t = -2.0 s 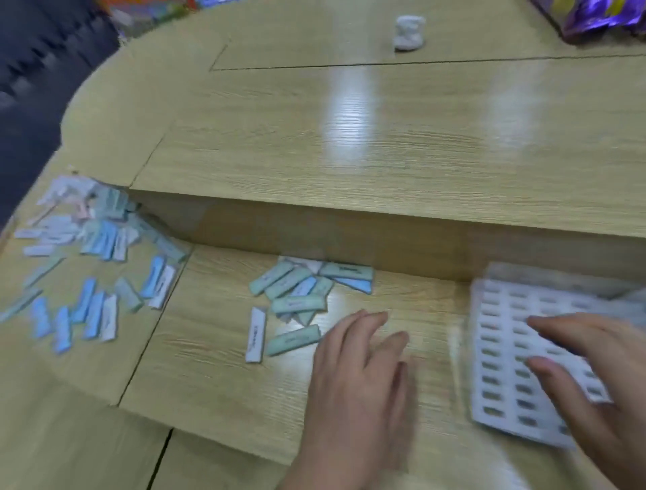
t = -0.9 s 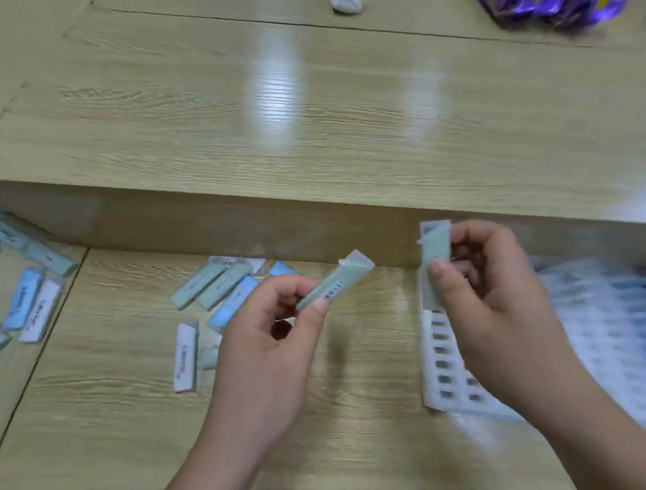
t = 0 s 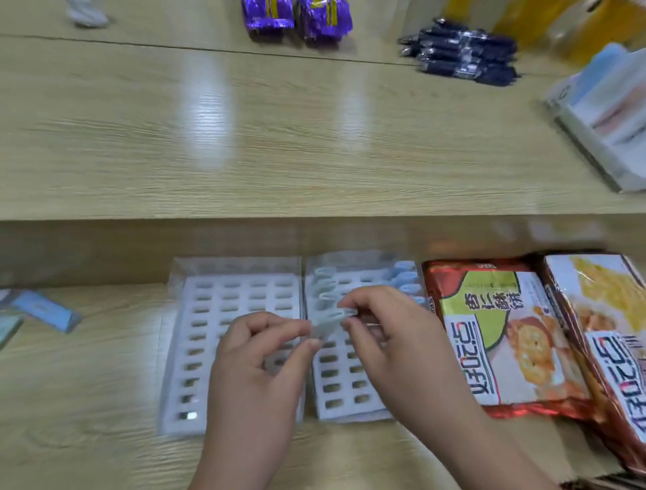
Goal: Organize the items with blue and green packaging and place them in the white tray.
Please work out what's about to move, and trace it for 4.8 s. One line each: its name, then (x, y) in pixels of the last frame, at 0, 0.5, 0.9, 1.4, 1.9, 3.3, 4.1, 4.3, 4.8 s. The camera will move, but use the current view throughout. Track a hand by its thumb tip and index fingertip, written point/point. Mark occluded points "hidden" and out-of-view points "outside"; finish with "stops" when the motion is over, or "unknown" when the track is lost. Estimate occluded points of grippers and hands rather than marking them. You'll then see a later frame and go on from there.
green lead refill case: outside outside outside outside outside (233, 349) (334, 338) stops
blue lead refill case: (44, 310) (44, 310) (44, 310) (44, 310) (44, 310) (395, 344) (434, 380) (441, 387) (430, 386)
left hand: (321, 340)/(320, 320) (322, 336)/(323, 335) (336, 345)/(333, 328) (331, 382)/(316, 354) (105, 390)/(114, 357) (224, 351)/(216, 314) (334, 338)/(335, 328) (326, 342)/(329, 327) (331, 344)/(337, 326)
right hand: (343, 319)/(337, 306) (352, 351)/(334, 318) (350, 322)/(344, 316) (347, 322)/(340, 314) (133, 338)/(137, 321) (428, 362)/(435, 312) unknown

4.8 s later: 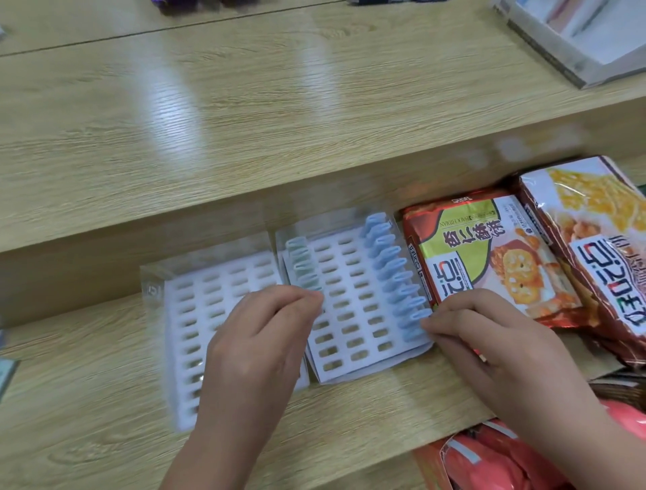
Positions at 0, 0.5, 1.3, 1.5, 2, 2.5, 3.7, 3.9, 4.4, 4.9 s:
green lead refill case: (5, 376) (5, 376) (5, 376) (4, 383) (20, 396) (335, 291) (322, 308) (320, 315) (321, 317) hidden
blue lead refill case: outside outside outside outside outside (113, 327) (259, 300) (257, 308) (275, 305) (349, 243)
left hand: (310, 312)/(313, 293) (330, 297)/(321, 294) outside outside outside (112, 346)/(99, 289) (266, 302)/(256, 288) (260, 318)/(256, 297) (290, 315)/(238, 292) (315, 245)/(317, 214)
right hand: (434, 332)/(428, 328) (432, 338)/(430, 322) outside outside outside (308, 283)/(308, 259) (331, 315)/(324, 300) (337, 320)/(331, 308) (332, 332)/(332, 318) (349, 231)/(334, 200)

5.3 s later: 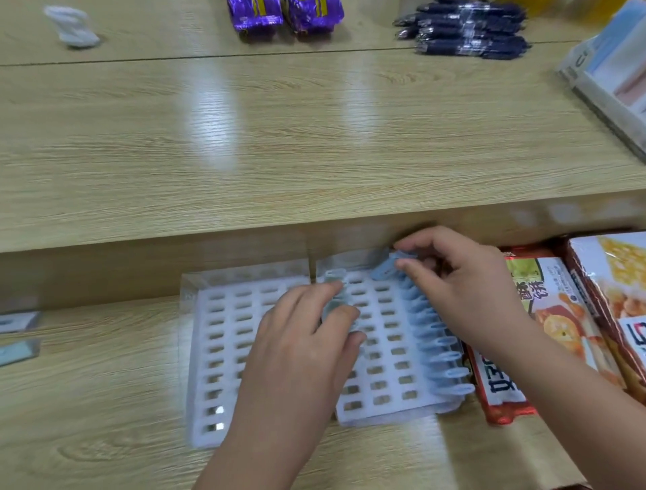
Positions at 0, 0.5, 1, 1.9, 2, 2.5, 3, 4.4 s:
green lead refill case: outside outside outside outside outside (245, 346) (343, 390) (359, 399)
green lead refill case: (12, 353) (12, 353) (17, 353) (29, 352) (21, 349) (372, 327) (365, 367) (358, 385)
left hand: (354, 336)/(348, 321) (352, 335)/(347, 316) outside outside outside (238, 355)/(235, 345) (346, 398)/(349, 387) (54, 418)/(63, 389)
right hand: (399, 263)/(396, 247) (395, 268)/(390, 261) (54, 363)/(46, 325) (17, 364)/(2, 356) (5, 359)/outside (389, 317)/(381, 285) (375, 372)/(378, 362) (92, 392)/(82, 374)

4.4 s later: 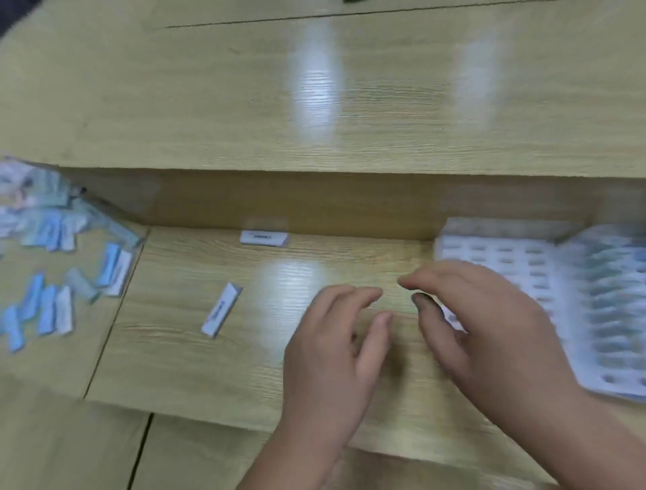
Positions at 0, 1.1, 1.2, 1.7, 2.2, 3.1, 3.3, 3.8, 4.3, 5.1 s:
white lead refill case: (221, 309) (303, 261) (360, 253) (544, 255) outside (483, 238) (468, 242) (462, 248) (456, 244) hidden
white lead refill case: (263, 238) (368, 271) (456, 255) outside outside (495, 232) (477, 236) (459, 230) (456, 231) hidden
left hand: (386, 313)/(382, 293) (308, 266)/(314, 263) (367, 258)/(374, 253) (549, 255)/(574, 247) outside (474, 241)/(482, 227) (462, 246)/(464, 236) (452, 255)/(451, 241) (444, 271)/(456, 239) outside
right hand: (423, 299)/(405, 284) (398, 258)/(378, 255) (502, 249)/(470, 226) outside outside (523, 224)/(512, 212) (501, 231)/(491, 222) (493, 248)/(462, 223) (497, 272)/(469, 224) outside

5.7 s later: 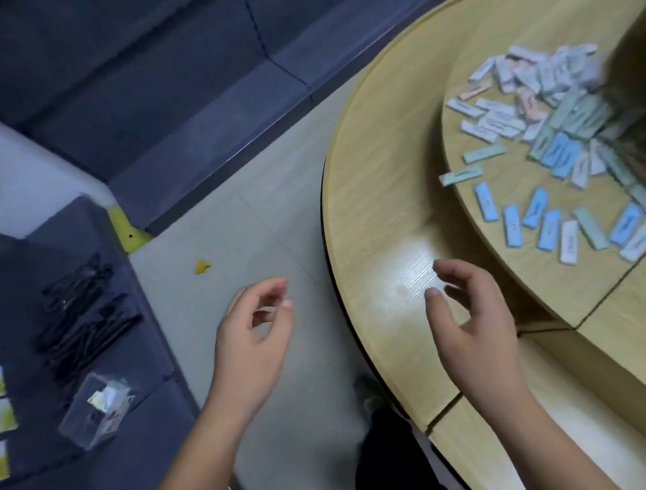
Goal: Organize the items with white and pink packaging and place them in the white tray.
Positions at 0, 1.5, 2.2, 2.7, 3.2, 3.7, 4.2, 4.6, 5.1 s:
bunch of white refill cases: (550, 73) (550, 73) (550, 73) (550, 73) (550, 73) (564, 54) (549, 71) (552, 68) (571, 56)
bunch of white and pink refill cases: (493, 116) (493, 116) (493, 116) (493, 116) (493, 116) (521, 44) (520, 57) (528, 58) (532, 53)
pile of blue and green refill cases: (555, 172) (546, 140) (523, 139) (534, 148) (538, 124) (527, 89) stops
left hand: (286, 304)/(292, 288) (509, 140)/(552, 129) (547, 124)/(565, 129) (564, 102)/(592, 90) (493, 61)/(503, 37) (508, 56)/(523, 31) (514, 63)/(526, 50) (523, 63)/(536, 49) (532, 59)/(543, 42)
right hand: (430, 292)/(434, 266) (519, 141)/(571, 153) (533, 132)/(569, 131) (598, 177)/outside (528, 118)/(603, 134) (502, 59)/(582, 25) (516, 63)/(560, 50) (530, 61)/(566, 36) (556, 55)/(586, 18)

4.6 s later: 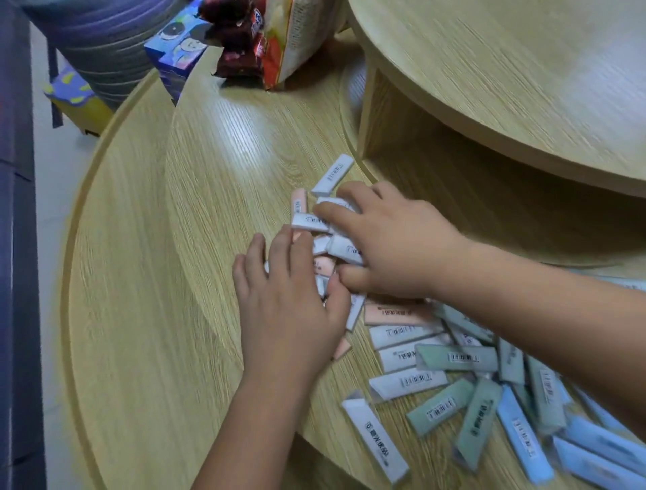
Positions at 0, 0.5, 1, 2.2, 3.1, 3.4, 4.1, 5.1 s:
bunch of white refill cases: (338, 232) (346, 210) (424, 189) (445, 314) (450, 315) (489, 292) outside hidden
bunch of white and pink refill cases: (315, 261) (318, 257) (340, 220) (373, 220) (391, 212) (403, 195) outside hidden
left hand: (328, 278)/(301, 240) (343, 273)/(302, 230) (389, 277)/(328, 183) (359, 236)/(356, 213) (382, 231)/(375, 209) (388, 214)/(390, 188) (634, 315)/(615, 273) unknown
right hand: (332, 269)/(318, 204) (351, 237)/(328, 181) (415, 232)/(389, 158) (404, 340)/(412, 271) (411, 331)/(429, 274) (441, 303)/(481, 243) (590, 300)/(627, 259) unknown

